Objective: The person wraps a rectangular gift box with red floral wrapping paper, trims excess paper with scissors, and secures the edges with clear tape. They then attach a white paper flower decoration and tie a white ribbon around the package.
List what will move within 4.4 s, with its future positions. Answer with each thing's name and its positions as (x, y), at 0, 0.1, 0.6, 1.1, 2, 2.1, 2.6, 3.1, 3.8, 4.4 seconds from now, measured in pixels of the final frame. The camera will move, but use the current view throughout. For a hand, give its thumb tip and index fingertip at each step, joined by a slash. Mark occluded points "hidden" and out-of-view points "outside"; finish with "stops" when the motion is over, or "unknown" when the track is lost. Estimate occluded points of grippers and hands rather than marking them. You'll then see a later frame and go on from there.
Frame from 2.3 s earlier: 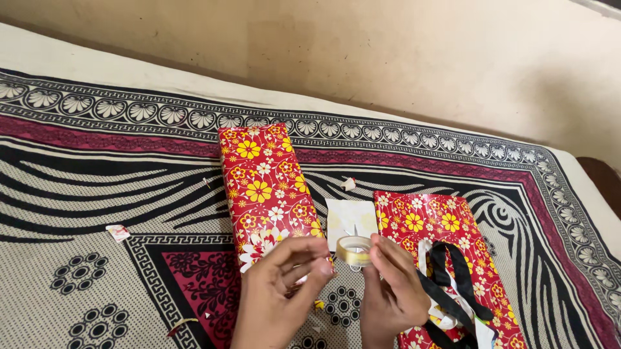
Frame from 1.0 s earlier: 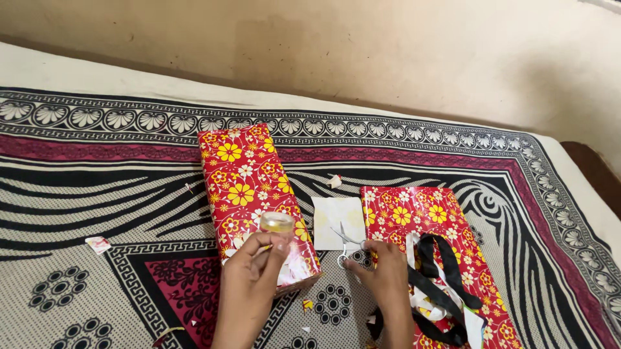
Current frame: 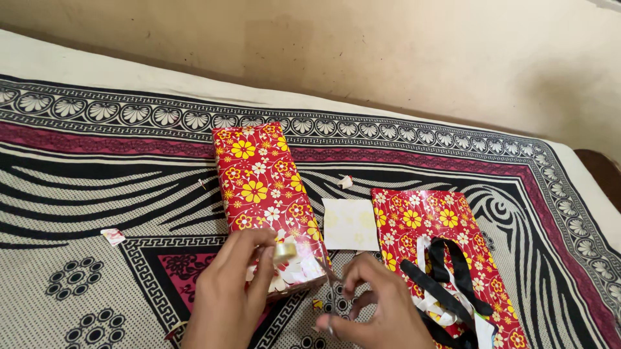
clear tape roll: (283, 250) (283, 256) (282, 286) (295, 298) (276, 291) (273, 290) (261, 285) stops
small silver scissors: (333, 286) (334, 279) (315, 296) (312, 295) (319, 316) (319, 306) (324, 284) stops
piece of clear tape: hidden hidden hidden hidden (293, 259) (297, 263) (306, 263) (329, 274) (322, 296) (316, 299)
left hand: (269, 252)/(266, 243) (273, 255)/(272, 240) (273, 287)/(289, 252) (276, 300)/(298, 263) (282, 261)/(281, 251) (287, 264)/(289, 255) (298, 264)/(303, 258) (317, 275)/(317, 264) (320, 304)/(322, 275) (316, 309)/(321, 271)
right hand: (320, 321)/(348, 294) (320, 317)/(360, 289) (319, 333)/(349, 295) (322, 331)/(348, 297) (347, 337)/(339, 295) (341, 327)/(340, 305) (328, 309)/(329, 288) (338, 283)/(341, 268) (336, 308)/(332, 305) (324, 312)/(323, 295)

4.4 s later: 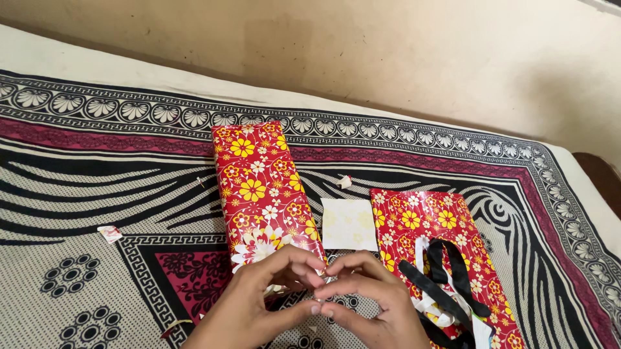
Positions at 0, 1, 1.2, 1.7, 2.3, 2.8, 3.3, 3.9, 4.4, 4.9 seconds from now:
white paper flower: (262, 249) (262, 249) (262, 249) (262, 249) (262, 249) (262, 249) (262, 249) (262, 249) (270, 263) (270, 263)
piece of clear tape: (317, 299) (321, 294) (324, 281) (331, 263) (326, 256) (333, 282) (303, 282) (298, 236) (290, 236) (281, 237)
left hand: (318, 309)/(322, 271) (314, 300)/(317, 264) (313, 292)/(313, 265) (327, 272)/(314, 257) (316, 263)/(310, 249) (322, 286)/(320, 279) (294, 292)/(290, 234) (264, 292)/(265, 245) (278, 274)/(268, 248) (267, 245)/(262, 239)
right hand: (325, 312)/(324, 295) (334, 307)/(329, 292) (335, 302)/(330, 272) (347, 292)/(343, 246) (340, 299)/(334, 255) (338, 299)/(339, 275) (309, 282)/(309, 284) (301, 254)/(297, 229) (310, 256)/(297, 231) (311, 262)/(290, 235)

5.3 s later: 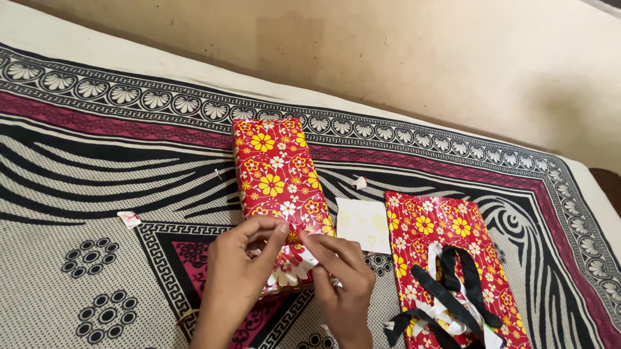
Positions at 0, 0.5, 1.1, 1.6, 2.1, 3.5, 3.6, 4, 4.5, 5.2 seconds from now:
red floral wrapped gift box: (282, 201) (282, 201) (282, 201) (282, 201) (282, 201) (282, 201) (282, 201) (282, 201) (281, 205) (304, 239)
white paper flower: (289, 260) (289, 260) (289, 260) (289, 260) (289, 260) (283, 256) (283, 256) (284, 255) (283, 256) (281, 298)
piece of clear tape: (294, 230) (291, 230) (298, 235) (310, 243) (291, 231) (286, 248) (287, 248) hidden hidden hidden
left hand: (285, 230)/(285, 227) (284, 229)/(281, 225) (294, 242)/(292, 213) (298, 246)/(294, 210) (267, 228)/(265, 206) (280, 249)/(255, 197) (282, 249)/(254, 196) (285, 253)/(223, 190) (284, 247)/(227, 197) (293, 267)/(252, 190)
right hand: (323, 263)/(306, 233) (310, 264)/(299, 232) (330, 256)/(305, 239) (323, 250)/(330, 238) (310, 243)/(315, 230) (295, 260)/(295, 247) (295, 262)/(297, 248) (328, 245)/(327, 230) (314, 244)/(327, 214) (334, 247)/(344, 227)

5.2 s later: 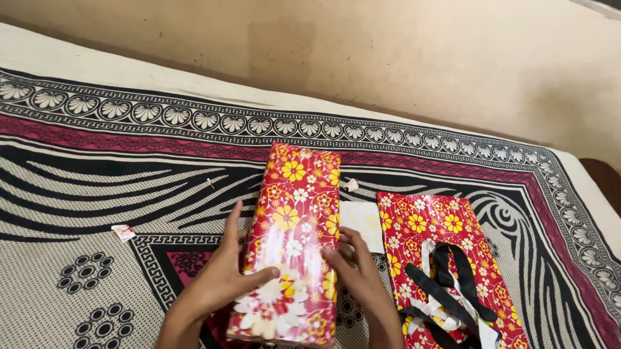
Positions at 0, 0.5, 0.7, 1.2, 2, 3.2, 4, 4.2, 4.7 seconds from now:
red floral wrapped gift box: (293, 242) (344, 201) (371, 206) (241, 214) (314, 283) (310, 253) stops
white paper flower: (272, 302) (300, 186) (303, 160) (137, 141) (330, 246) (324, 245) stops
white ribbon: (441, 289) (441, 289) (441, 289) (441, 289) (441, 289) (450, 288) (488, 282) (463, 274) (491, 289)
black ribbon: (449, 294) (449, 294) (449, 294) (449, 294) (449, 294) (453, 303) (452, 267) (454, 268) (447, 296)
left hand: (283, 271)/(240, 196) (224, 229)/(194, 195) (298, 252)/(249, 201) (127, 214)/(146, 194) (275, 265)/(266, 245) (431, 261)/(436, 257) (462, 226)/(459, 226) (475, 238)/(474, 236) (445, 248)/(459, 216)
right hand: (325, 248)/(335, 227) (361, 228)/(355, 223) (338, 242)/(363, 231) (365, 252)/(355, 227) (350, 321)/(346, 272) (510, 300)/(512, 294) (463, 282)/(492, 272) (460, 264)/(477, 252) (540, 322)/(534, 303)

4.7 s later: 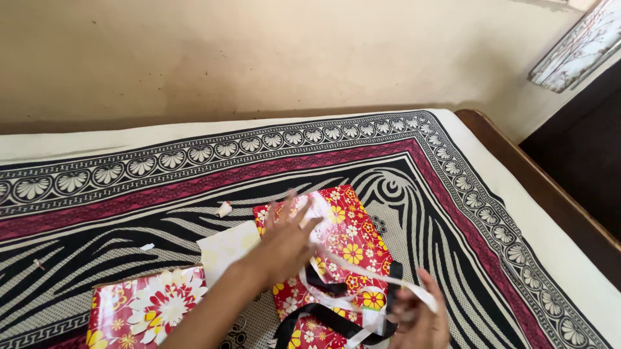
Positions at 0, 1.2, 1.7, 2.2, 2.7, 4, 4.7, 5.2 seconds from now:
white ribbon: (378, 277) (306, 308) (330, 303) (299, 299) outside outside outside outside
black ribbon: (328, 305) (324, 288) (308, 295) stops
left hand: (321, 253)/(328, 215) (314, 274)/(334, 266) (269, 279)/(265, 273) (213, 325)/(222, 323) outside outside outside/(152, 314) outside
right hand: (428, 295)/(423, 276) (310, 303)/(305, 282) (374, 274)/(376, 247) (404, 297)/(392, 293) outside/(275, 340) (277, 299)/(257, 305) (193, 335)/(178, 319) (175, 345)/(183, 334)

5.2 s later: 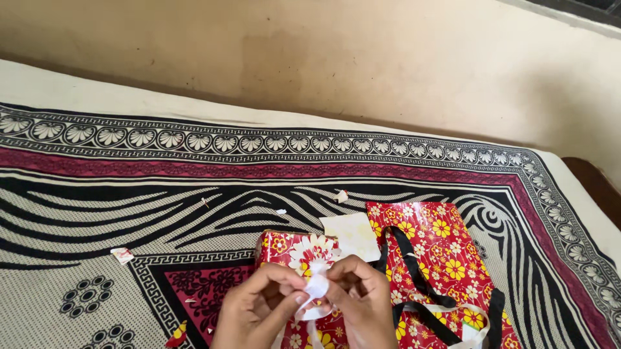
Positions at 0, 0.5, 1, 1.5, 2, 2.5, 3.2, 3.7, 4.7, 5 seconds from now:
white ribbon: (315, 289) (310, 294) (298, 302) (297, 297) (304, 298) (299, 292) (296, 289) (281, 312) (271, 331) (289, 310)
left hand: (302, 298)/(302, 284) (300, 293)/(298, 279) (282, 287)/(288, 270) (283, 287)/(280, 255) (298, 295)/(296, 261) (265, 286)/(258, 250) (228, 268)/(212, 243) (272, 299)/(262, 261) (260, 291)/(261, 256) (249, 286)/(250, 255)
right hand: (325, 286)/(328, 281) (314, 292)/(310, 275) (317, 301)/(309, 295) (314, 296)/(308, 285) (315, 300)/(312, 293) (329, 304)/(332, 297) (356, 311)/(359, 306) (292, 339)/(280, 302) (323, 348)/(322, 322) (333, 329)/(336, 304)

